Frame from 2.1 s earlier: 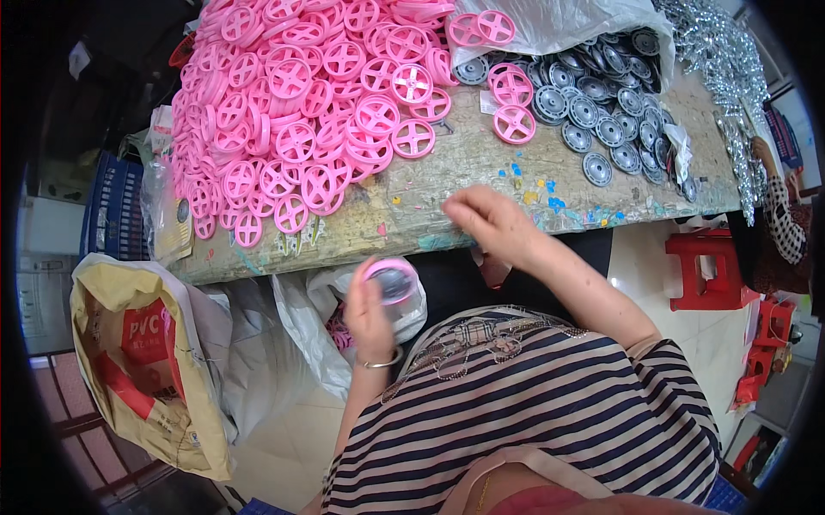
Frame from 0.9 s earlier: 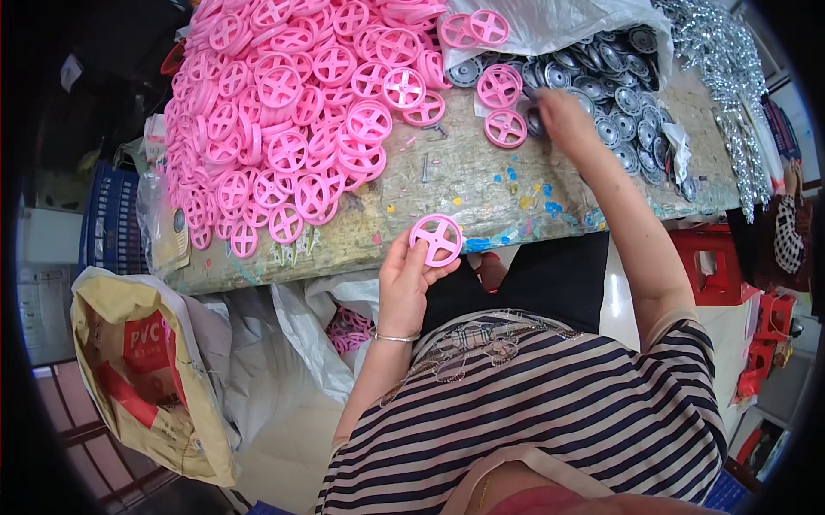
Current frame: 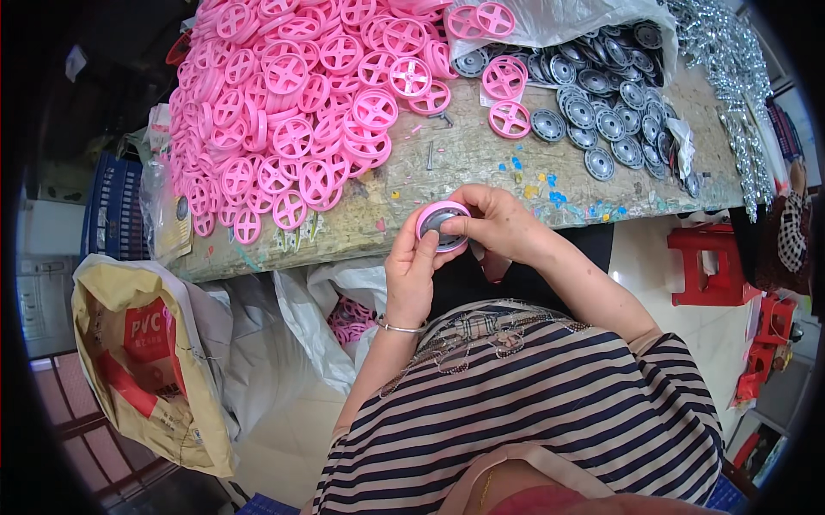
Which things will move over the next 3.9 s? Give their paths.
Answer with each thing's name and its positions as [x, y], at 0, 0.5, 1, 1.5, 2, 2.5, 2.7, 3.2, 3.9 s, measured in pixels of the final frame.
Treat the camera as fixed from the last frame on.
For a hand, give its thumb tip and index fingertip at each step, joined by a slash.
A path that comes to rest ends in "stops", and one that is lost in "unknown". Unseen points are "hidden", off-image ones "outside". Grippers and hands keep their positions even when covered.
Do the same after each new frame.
pink plastic wheel: [443, 227] [344, 311] hidden hidden hidden hidden hidden hidden hidden
grey hub disc: [443, 229] [346, 312] hidden hidden hidden hidden hidden hidden hidden
pink plastic wheel: [509, 118] [508, 116] [442, 231] [438, 228] [445, 212] [359, 283] hidden hidden hidden
grey hub disc: [548, 125] [548, 125] [548, 125] [529, 117] [448, 215] [360, 284] hidden hidden hidden
pink plastic wheel: [431, 97] [431, 97] [431, 97] [431, 97] [431, 97] [431, 97] [427, 97] [419, 224] [438, 206]
grey hub disc: hidden hidden hidden hidden [510, 119] [510, 119] [510, 119] [510, 119] [442, 204]
left hand: [431, 231]/[431, 204] [325, 309]/[318, 300] [436, 234]/[427, 213] [429, 230]/[436, 214] [442, 224]/[437, 194] [347, 288]/[349, 271] [337, 316]/[327, 308] [406, 224]/[405, 204] [436, 221]/[431, 194]
right hand: [446, 227]/[443, 217] [509, 130]/[516, 120] [476, 201]/[477, 194] [529, 119]/[531, 97] [450, 215]/[447, 198] [446, 175]/[444, 166] [436, 116]/[437, 103] [438, 199]/[440, 198] [448, 203]/[439, 175]

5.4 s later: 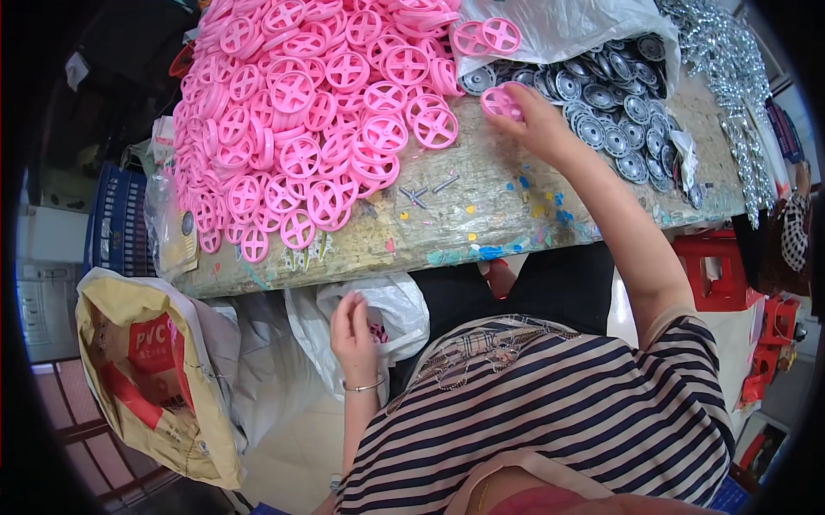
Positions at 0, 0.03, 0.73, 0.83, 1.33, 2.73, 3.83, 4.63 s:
pink plastic wheel: [503, 104] [490, 111] [429, 253] [430, 243] [448, 235] hidden hidden hidden
grey hub disc: hidden hidden [576, 127] [574, 115] [451, 235] hidden hidden hidden
pink plastic wheel: [434, 126] [434, 126] [434, 126] [434, 126] [434, 126] [422, 117] [444, 239] [440, 257]
grey hub disc: hidden hidden hidden hidden [547, 126] [547, 126] [455, 223] [440, 259]
left hand: [360, 314]/[343, 295] [367, 308]/[348, 287] [415, 246]/[423, 238] [415, 243]/[422, 232] [447, 251]/[437, 219] [356, 312]/[347, 300] [435, 248]/[433, 225] [455, 268]/[432, 234]
right hand: [493, 122]/[497, 90] [484, 132]/[487, 104] [579, 130]/[590, 121] [571, 123]/[581, 119] [461, 234]/[448, 205] [434, 140]/[436, 97] [470, 222]/[455, 186] [444, 257]/[443, 247]

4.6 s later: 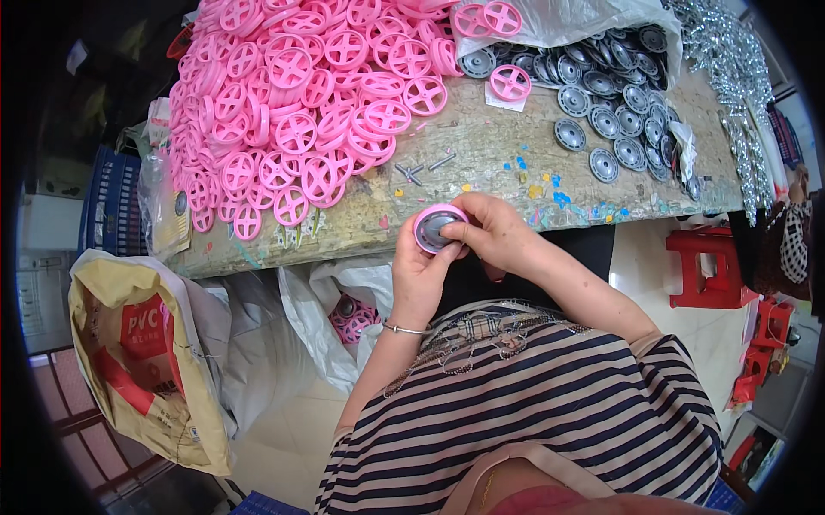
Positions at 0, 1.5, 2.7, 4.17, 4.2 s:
pink plastic wheel: [424, 95] [452, 231] [449, 234] hidden hidden
grey hub disc: [570, 134] [565, 131] [448, 237] hidden hidden
pink plastic wheel: [387, 116] [387, 116] [387, 116] [443, 231] [446, 231]
left hand: [455, 243]/[434, 208] [433, 231]/[446, 217] [437, 236]/[441, 213] [428, 231]/[438, 221] [430, 231]/[440, 222]
right hand: [445, 232]/[444, 222] [558, 141]/[570, 115] [455, 232]/[452, 223] [594, 171]/[607, 151] [596, 170]/[611, 151]

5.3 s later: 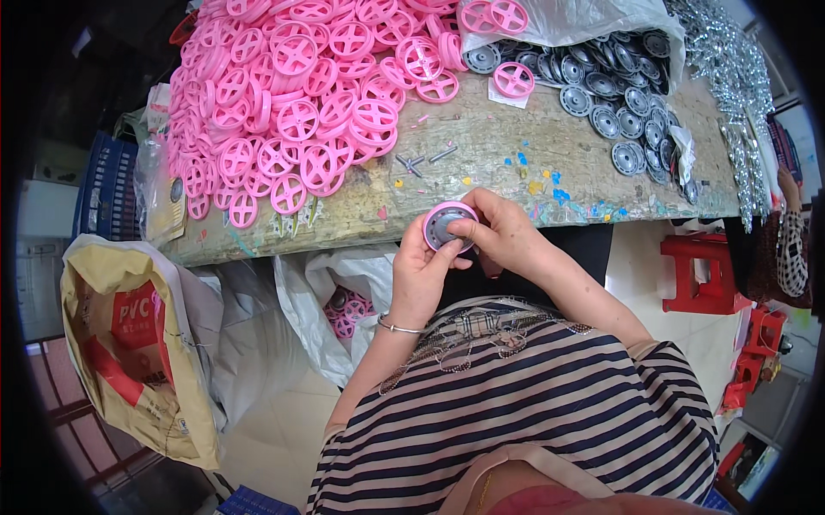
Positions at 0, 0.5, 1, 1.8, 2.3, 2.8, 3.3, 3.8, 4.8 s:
pink plastic wheel: [450, 227] [345, 306] hidden hidden hidden hidden hidden hidden hidden
grey hub disc: [450, 229] [347, 306] hidden hidden hidden hidden hidden hidden hidden
pink plastic wheel: [437, 86] [437, 86] [431, 196] [443, 208] [449, 212] [460, 218] [339, 294] hidden hidden
grey hub disc: [576, 100] [576, 100] [576, 100] [485, 159] [449, 207] [460, 221] [340, 295] hidden hidden
pink plastic wheel: [374, 116] [374, 116] [374, 116] [374, 116] [374, 116] [374, 116] [374, 116] [398, 116] [435, 211]
left hand: [458, 241]/[447, 211] [329, 303]/[321, 289] [403, 225]/[388, 198] [418, 211]/[433, 198] [446, 227]/[444, 201] [448, 228]/[454, 205] [334, 290]/[328, 282] [364, 247]/[363, 230] [420, 213]/[430, 201]
right hand: [452, 228]/[460, 217] [445, 121]/[446, 106] [443, 179]/[446, 183] [508, 167]/[497, 145] [474, 229]/[452, 190] [468, 226]/[465, 209] [431, 164]/[427, 150] [408, 146]/[419, 136] [564, 73]/[576, 61]

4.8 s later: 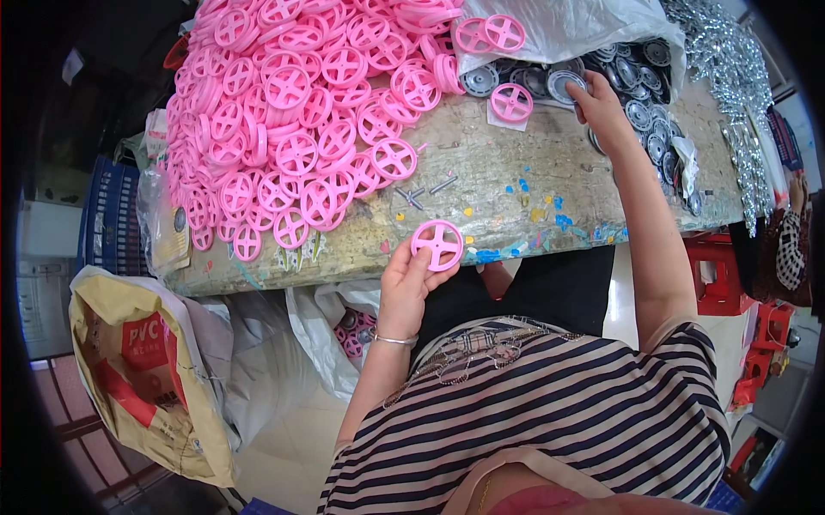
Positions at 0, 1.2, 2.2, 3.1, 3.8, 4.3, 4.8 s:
grey hub disc: [566, 86] [453, 250] hidden hidden hidden hidden hidden
pink plastic wheel: [393, 158] [393, 158] [414, 167] [461, 257] [448, 267] hidden hidden
grey hub disc: hidden hidden [655, 222] [630, 206] [448, 272] hidden hidden
pink plastic wheel: hidden hidden [378, 171] [378, 171] [378, 171] [366, 175] [419, 188]
left hand: [423, 246]/[433, 231] [440, 254]/[440, 226] [361, 301]/[344, 279] [447, 261]/[451, 245] [435, 270]/[436, 244] [339, 331]/[325, 322] [387, 260]/[387, 233]
right hand: [565, 90]/[577, 75] [462, 246]/[453, 228] [418, 168]/[419, 160] [619, 213]/[625, 187] [452, 265]/[451, 253] [374, 195]/[363, 164] [442, 209]/[440, 191]

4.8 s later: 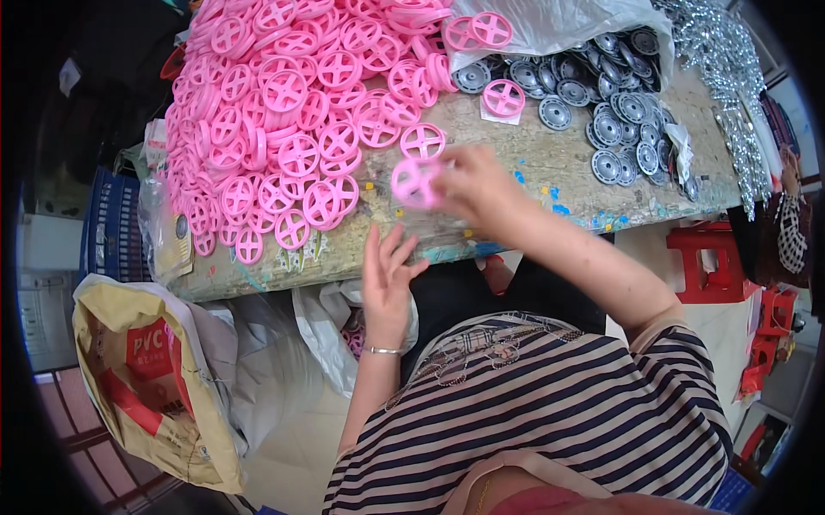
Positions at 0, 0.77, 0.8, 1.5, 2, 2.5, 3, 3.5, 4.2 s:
pink plastic wheel: [418, 183] [443, 241] [442, 242] [448, 248] [440, 247] hidden hidden hidden hidden
grey hub disc: [554, 113] [555, 121] [553, 122] [448, 252] [441, 251] hidden hidden hidden hidden
pink plastic wheel: [423, 142] [423, 142] [423, 142] [423, 142] [423, 142] [422, 142] [458, 244] [459, 250] [453, 245]
grey hub disc: [606, 166] [606, 166] [606, 166] [606, 166] [606, 166] [606, 166] [606, 166] [598, 168] [453, 255]
left hand: [389, 255]/[387, 229] [428, 244]/[432, 222] [428, 244]/[432, 222] [435, 252]/[437, 227] [430, 259]/[433, 235] [341, 332]/[324, 323] [441, 245]/[445, 221] [445, 252]/[454, 234] [442, 254]/[440, 227]
right hand: [440, 203]/[438, 185] [546, 122]/[560, 105] [545, 122]/[557, 105] [448, 252]/[453, 233] [450, 244]/[445, 241] [418, 159]/[422, 119] [486, 254]/[490, 195] [589, 169]/[603, 148] [453, 252]/[455, 236]

